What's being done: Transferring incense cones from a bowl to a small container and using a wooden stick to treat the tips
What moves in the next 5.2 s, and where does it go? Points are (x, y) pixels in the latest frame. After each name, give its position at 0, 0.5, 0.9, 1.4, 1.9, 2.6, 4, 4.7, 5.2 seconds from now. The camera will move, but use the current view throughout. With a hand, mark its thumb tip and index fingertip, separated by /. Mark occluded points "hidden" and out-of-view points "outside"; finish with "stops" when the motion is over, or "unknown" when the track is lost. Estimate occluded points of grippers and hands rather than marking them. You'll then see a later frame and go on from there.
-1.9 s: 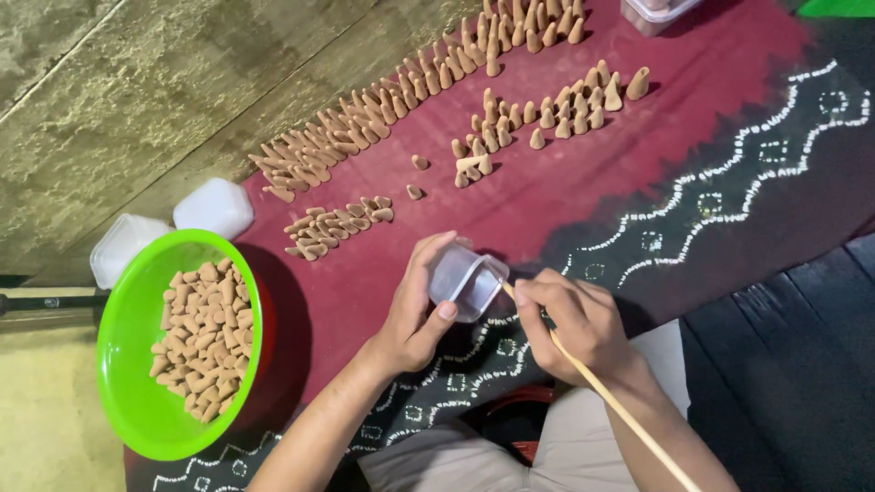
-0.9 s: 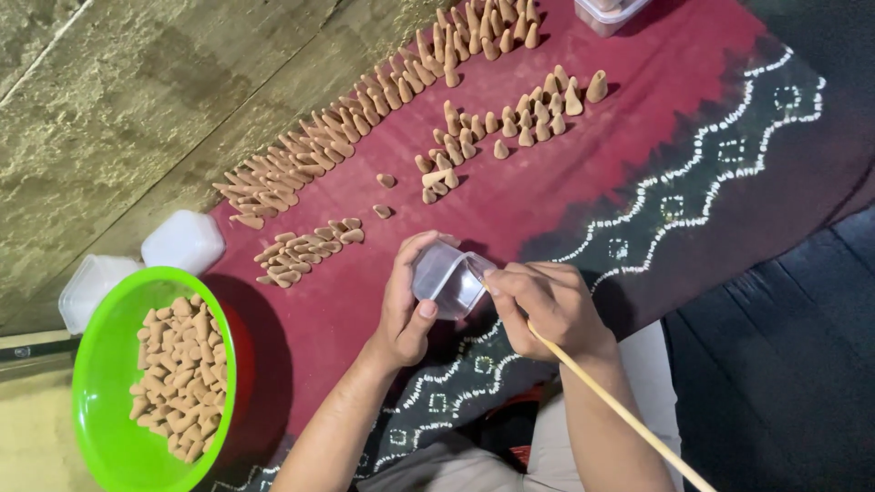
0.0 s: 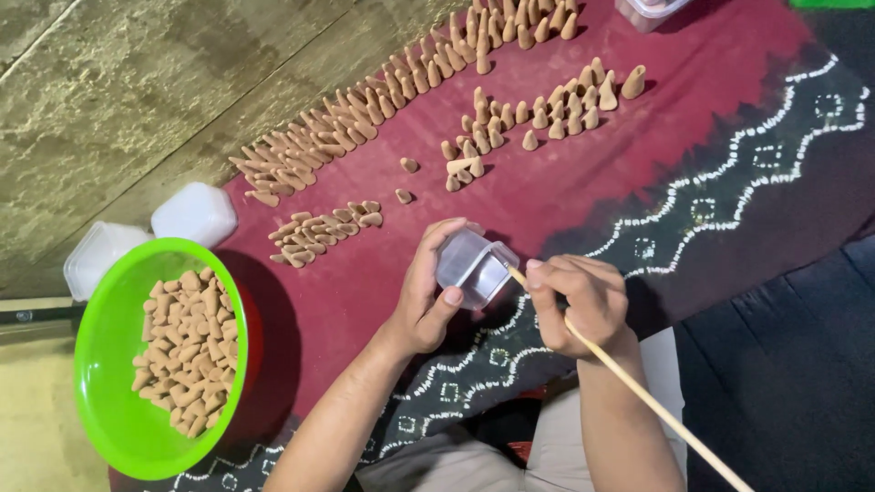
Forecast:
long wooden-handled brush: (630, 383) (638, 387) (647, 380) (624, 380) (645, 384) (633, 393) (660, 386) stops
right hand: (529, 271)/(530, 280) (525, 276)/(525, 280) (534, 268)/(535, 269) (519, 276)/(523, 282) (532, 272)/(535, 275) (532, 282)/(534, 283) (547, 275)/(546, 276) stops

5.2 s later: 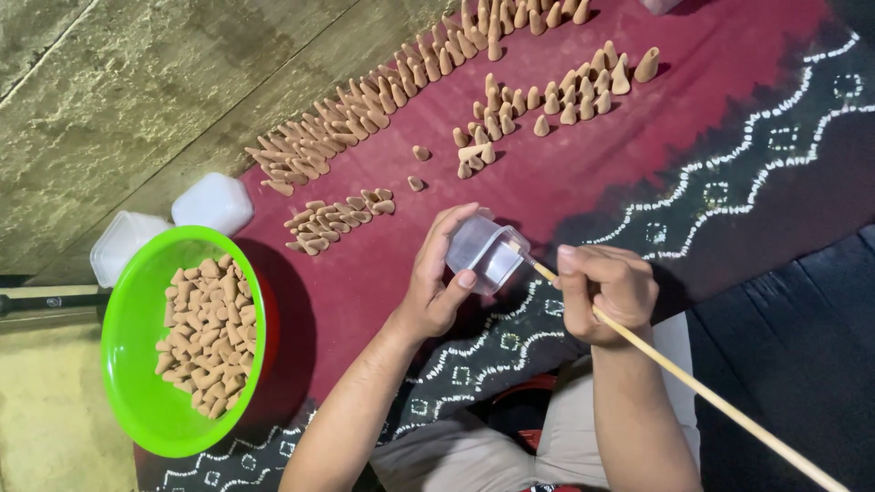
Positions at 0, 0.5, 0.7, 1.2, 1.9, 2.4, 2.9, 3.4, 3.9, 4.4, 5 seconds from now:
long wooden-handled brush: (670, 366) (658, 366) (686, 362) (650, 358) (641, 353) (675, 356) (668, 362) (686, 357) (627, 356) (662, 352) (637, 347)
right hand: (559, 255)/(554, 254) (546, 265)/(542, 269) (566, 252)/(560, 248) (531, 263)/(530, 266) (522, 261)/(525, 268) (556, 252)/(557, 251) (544, 268)/(543, 270) (591, 266)/(592, 262) (527, 258)/(530, 259) (529, 258)/(532, 259) (519, 259)/(520, 264)

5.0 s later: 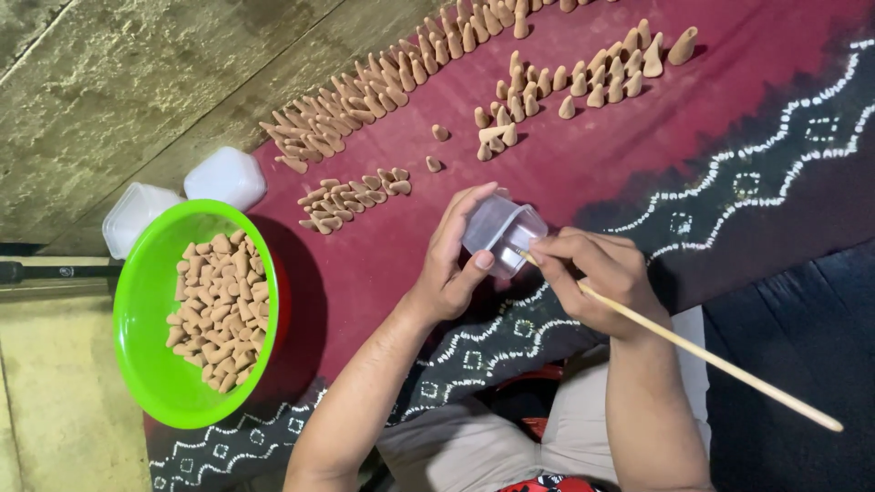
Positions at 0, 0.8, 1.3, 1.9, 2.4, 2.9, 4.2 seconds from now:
small clear plastic container: (503, 236) (506, 243) (504, 256) (501, 263) (503, 265) (506, 263) (510, 263)
long wooden-handled brush: (662, 332) (679, 324) (678, 327) (675, 330) (680, 327) (681, 323) (687, 286)
left hand: (492, 257)/(493, 185) (458, 232)/(500, 184) (458, 244)/(511, 201) (461, 257)/(512, 209) (469, 270)/(513, 213) (472, 273)/(512, 212) (475, 274)/(510, 210)
right hand: (542, 240)/(543, 245) (542, 253)/(551, 259) (533, 269)/(538, 277) (538, 273)/(544, 277) (537, 280)/(541, 281) (534, 273)/(540, 282) (570, 248)/(566, 255)

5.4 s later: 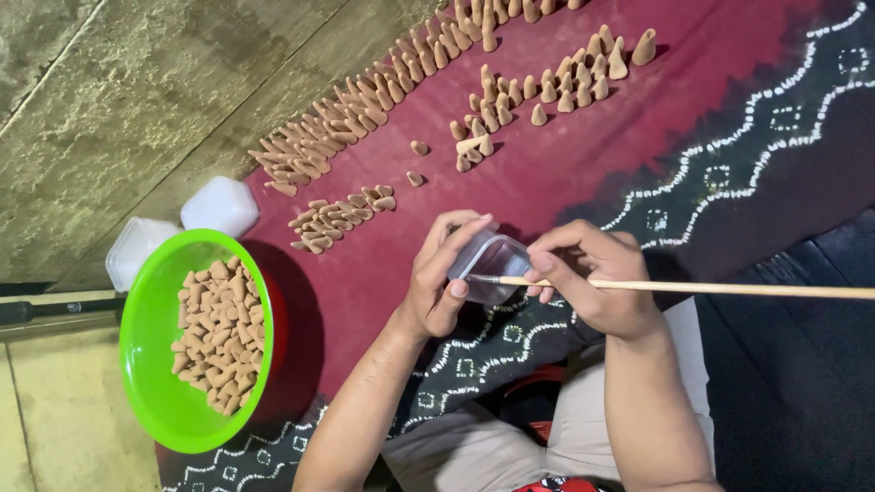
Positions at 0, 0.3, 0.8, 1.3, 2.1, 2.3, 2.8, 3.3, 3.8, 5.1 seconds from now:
small clear plastic container: (491, 267) (487, 266) (486, 266) (477, 272) stops
long wooden-handled brush: (673, 287) (659, 286) (670, 278) (656, 260) (655, 286) (651, 256) (648, 271) (654, 254) (651, 265) (636, 284)
right hand: (537, 258)/(534, 263) (523, 259)/(519, 264) (534, 282)/(539, 274) (514, 272)/(527, 274) (535, 293)/(539, 289) (520, 285)/(528, 288) (521, 283)/(529, 285) (537, 285)/(542, 288) (531, 281)/(533, 280) (507, 274)/(514, 282)

